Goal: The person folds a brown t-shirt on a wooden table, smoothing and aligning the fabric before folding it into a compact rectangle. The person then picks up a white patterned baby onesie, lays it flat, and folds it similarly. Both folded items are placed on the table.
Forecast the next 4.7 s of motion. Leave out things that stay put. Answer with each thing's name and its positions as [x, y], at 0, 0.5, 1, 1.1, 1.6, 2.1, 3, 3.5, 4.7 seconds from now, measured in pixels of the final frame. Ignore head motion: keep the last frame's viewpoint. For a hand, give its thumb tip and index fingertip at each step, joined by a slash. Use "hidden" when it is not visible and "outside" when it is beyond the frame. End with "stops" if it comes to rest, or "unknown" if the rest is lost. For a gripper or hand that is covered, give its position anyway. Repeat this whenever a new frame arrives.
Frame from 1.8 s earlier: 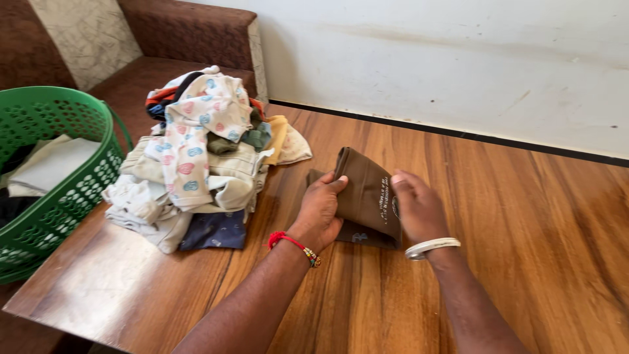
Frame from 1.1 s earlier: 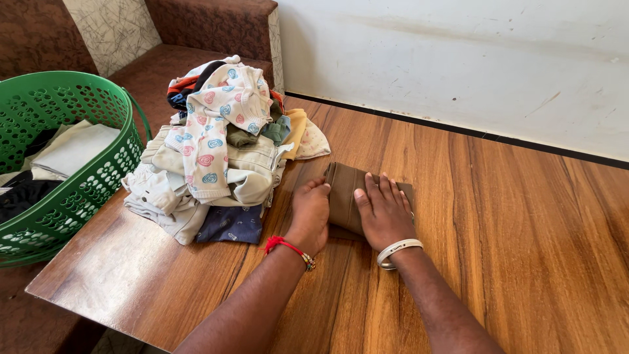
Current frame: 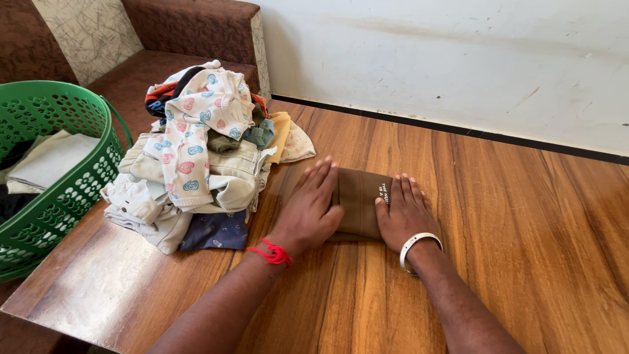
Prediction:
brown t-shirt: [362, 205] [383, 204] [390, 207] [384, 206] [370, 208] [385, 197] [389, 211] [382, 211] [404, 209]
left hand: [335, 205]/[331, 166] [382, 214]/[369, 173] [408, 233]/[386, 176] [402, 230]/[382, 175] [347, 216]/[344, 184] [390, 200]/[374, 171] [360, 189]/[362, 182] [368, 218]/[370, 180] [358, 254]/[357, 171]
right hand: [380, 198]/[399, 176] [395, 199]/[409, 178] [404, 185]/[411, 172] [386, 190]/[395, 176] [371, 201]/[388, 174] [376, 207]/[386, 172] [411, 207]/[421, 191] [371, 222]/[379, 185] [335, 199]/[361, 165]

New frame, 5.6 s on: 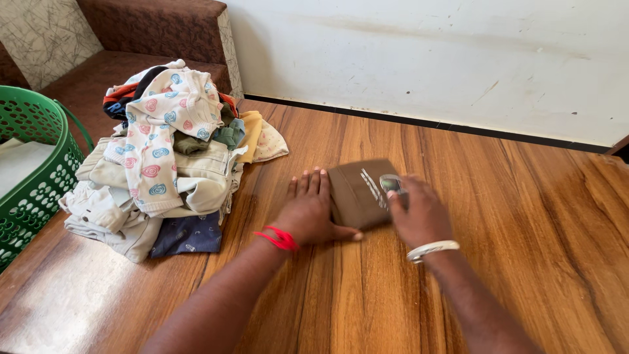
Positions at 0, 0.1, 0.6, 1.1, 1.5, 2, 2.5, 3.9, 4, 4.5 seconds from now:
brown t-shirt: [362, 195] [364, 184] [373, 200] [373, 205] [380, 209] [401, 207] [383, 210] stops
left hand: [359, 238]/[319, 169] [369, 229]/[318, 174] [440, 298]/[409, 289] [351, 180]/[346, 177] [370, 206]/[351, 173] [357, 203]/[351, 172] [366, 205]/[344, 173] [383, 202]/[359, 172] [386, 207]/[358, 172] [377, 206]/[367, 173]
right hand: [389, 196]/[404, 183] [375, 204]/[380, 195] [385, 196]/[392, 199] [397, 207]/[389, 199] [376, 185]/[380, 162] [346, 186]/[373, 169] [388, 194]/[418, 174] [392, 189]/[415, 170] [395, 192]/[417, 172] [385, 202]/[421, 174]

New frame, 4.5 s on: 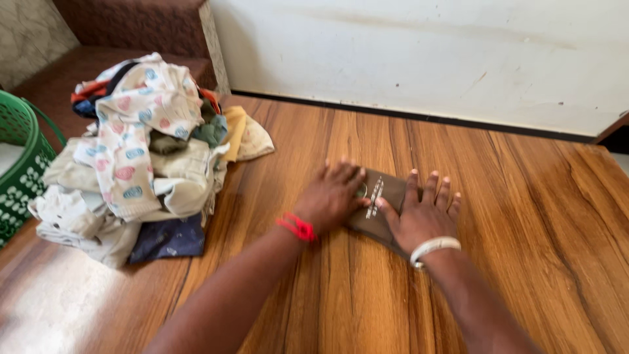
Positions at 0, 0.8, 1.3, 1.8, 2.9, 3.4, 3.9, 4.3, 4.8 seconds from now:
brown t-shirt: [381, 205] [392, 199] [373, 197] [377, 193] [424, 207] [362, 213] [375, 222] [361, 224] [364, 225]
left hand: [371, 202]/[360, 169] [363, 221]/[359, 178] [366, 210]/[347, 175] [358, 204]/[333, 176] [410, 226]/[414, 205] [370, 265]/[373, 250] [367, 215]/[360, 196] [360, 235]/[343, 180] [351, 271]/[340, 178]
right hand: [379, 198]/[414, 168] [342, 192]/[353, 176] [391, 198]/[412, 173] [380, 222]/[402, 191] [446, 169]/[396, 171] [378, 192]/[373, 185] [394, 192]/[413, 165] [359, 218]/[379, 179] [363, 264]/[394, 187]

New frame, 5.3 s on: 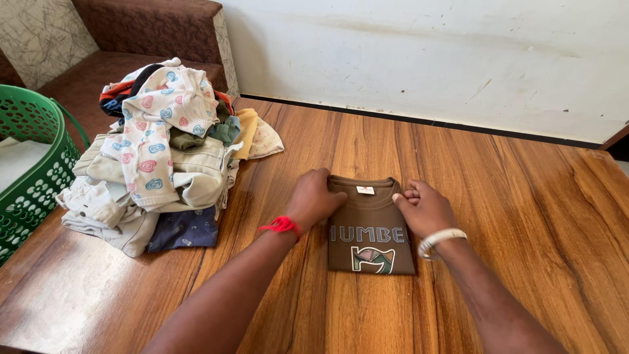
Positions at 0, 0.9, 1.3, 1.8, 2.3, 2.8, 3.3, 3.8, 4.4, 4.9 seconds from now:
brown t-shirt: [370, 225] [364, 226] [366, 234] [368, 234] [364, 232] [363, 232] [363, 233] [362, 232] [366, 239] [366, 225]
left hand: [347, 196]/[327, 184] [339, 178]/[331, 163] [358, 202]/[361, 198] [362, 216]/[356, 208] [358, 218]/[357, 209] [356, 217]/[355, 208] [356, 214]/[356, 201] [358, 216]/[355, 206] [361, 212]/[357, 205] [336, 191]/[324, 181]
right hand: [392, 199]/[410, 183] [391, 189]/[403, 178] [369, 203]/[366, 193] [372, 214]/[378, 199] [367, 218]/[371, 202] [368, 214]/[367, 200] [371, 219]/[369, 198] [370, 219]/[367, 198] [372, 216]/[369, 202] [406, 199]/[411, 192]

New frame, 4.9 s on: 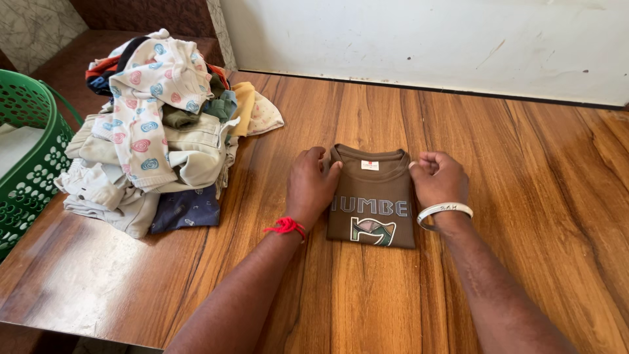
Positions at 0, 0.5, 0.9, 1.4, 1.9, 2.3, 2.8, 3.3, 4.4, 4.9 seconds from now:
brown t-shirt: [371, 198] [365, 201] [369, 188] [378, 163] [405, 154] [394, 137] [401, 132] [408, 125] [621, 151] [621, 151]
left hand: [339, 165]/[327, 155] [338, 185]/[331, 161] [347, 193]/[343, 167] [369, 184]/[350, 145] [406, 189]/[378, 144] [401, 171]/[366, 132] [408, 167]/[374, 124] [415, 155]/[376, 119] [343, 169]/[316, 140] [391, 171]/[393, 165]
right hand: [412, 169]/[417, 163] [387, 193]/[406, 170] [386, 192]/[403, 171] [402, 162]/[410, 144] [429, 150]/[430, 133] [408, 164]/[410, 143] [416, 158]/[417, 137] [421, 150]/[425, 131] [364, 191]/[400, 167] [405, 186]/[403, 182]

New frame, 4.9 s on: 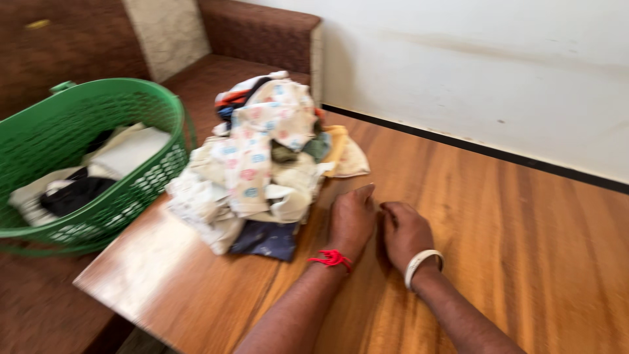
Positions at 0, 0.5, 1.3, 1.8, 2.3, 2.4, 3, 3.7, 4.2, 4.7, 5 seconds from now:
white patterned baby onesie: [258, 136] [318, 141] [414, 196] [362, 218] [352, 213] [352, 213] [361, 203] [368, 197] [362, 199] [356, 219] [353, 219]
left hand: [372, 196]/[373, 189] [370, 125]/[367, 113] [404, 131]/[407, 135] [329, 184]/[337, 168] [315, 177]/[318, 179] [318, 185]/[320, 185] [301, 173]/[301, 176] [301, 168]/[298, 168] [275, 175]/[262, 170] [290, 202]/[273, 193] [294, 177]/[292, 167]
right hand: [386, 211]/[384, 206] [402, 163]/[392, 182] [431, 185]/[427, 164] [409, 173]/[398, 178] [386, 180]/[410, 166] [380, 195]/[401, 193] [411, 190]/[417, 185] [405, 191]/[417, 179] [413, 189]/[418, 193] [408, 214]/[414, 203] [401, 161]/[412, 152]

